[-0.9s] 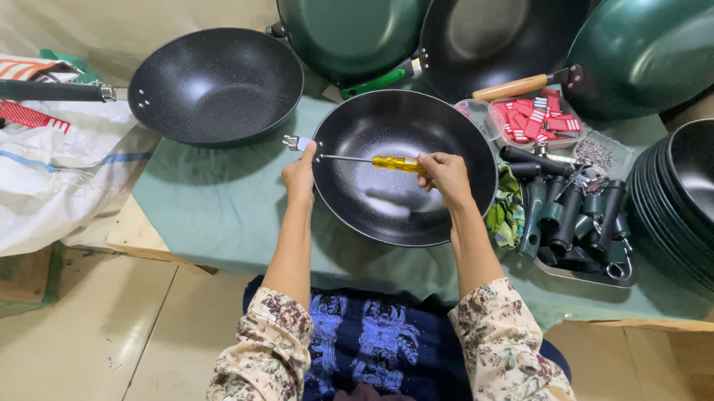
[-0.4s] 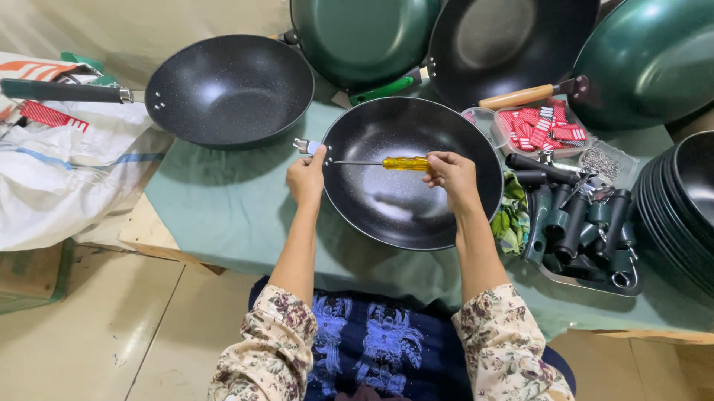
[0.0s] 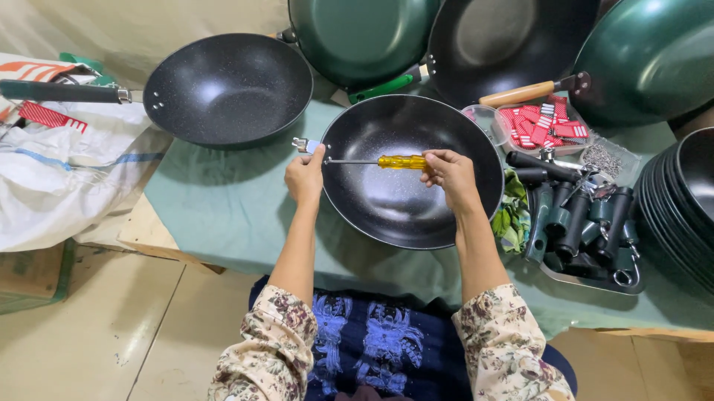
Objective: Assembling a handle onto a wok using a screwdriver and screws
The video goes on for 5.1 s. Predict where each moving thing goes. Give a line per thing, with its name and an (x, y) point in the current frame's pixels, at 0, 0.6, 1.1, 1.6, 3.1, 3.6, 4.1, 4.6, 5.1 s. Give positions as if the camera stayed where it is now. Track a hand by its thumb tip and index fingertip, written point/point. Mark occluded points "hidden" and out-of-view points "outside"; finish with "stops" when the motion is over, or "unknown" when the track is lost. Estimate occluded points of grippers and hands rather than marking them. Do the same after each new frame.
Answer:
right hand: (426, 156)/(425, 154) (427, 156)/(425, 155) (424, 163)/(423, 165) (420, 170)/(419, 175) (427, 161)/(422, 160) (427, 160)/(422, 159) (427, 169)/(425, 157) (425, 167)/(423, 154) (424, 164)/(423, 153)

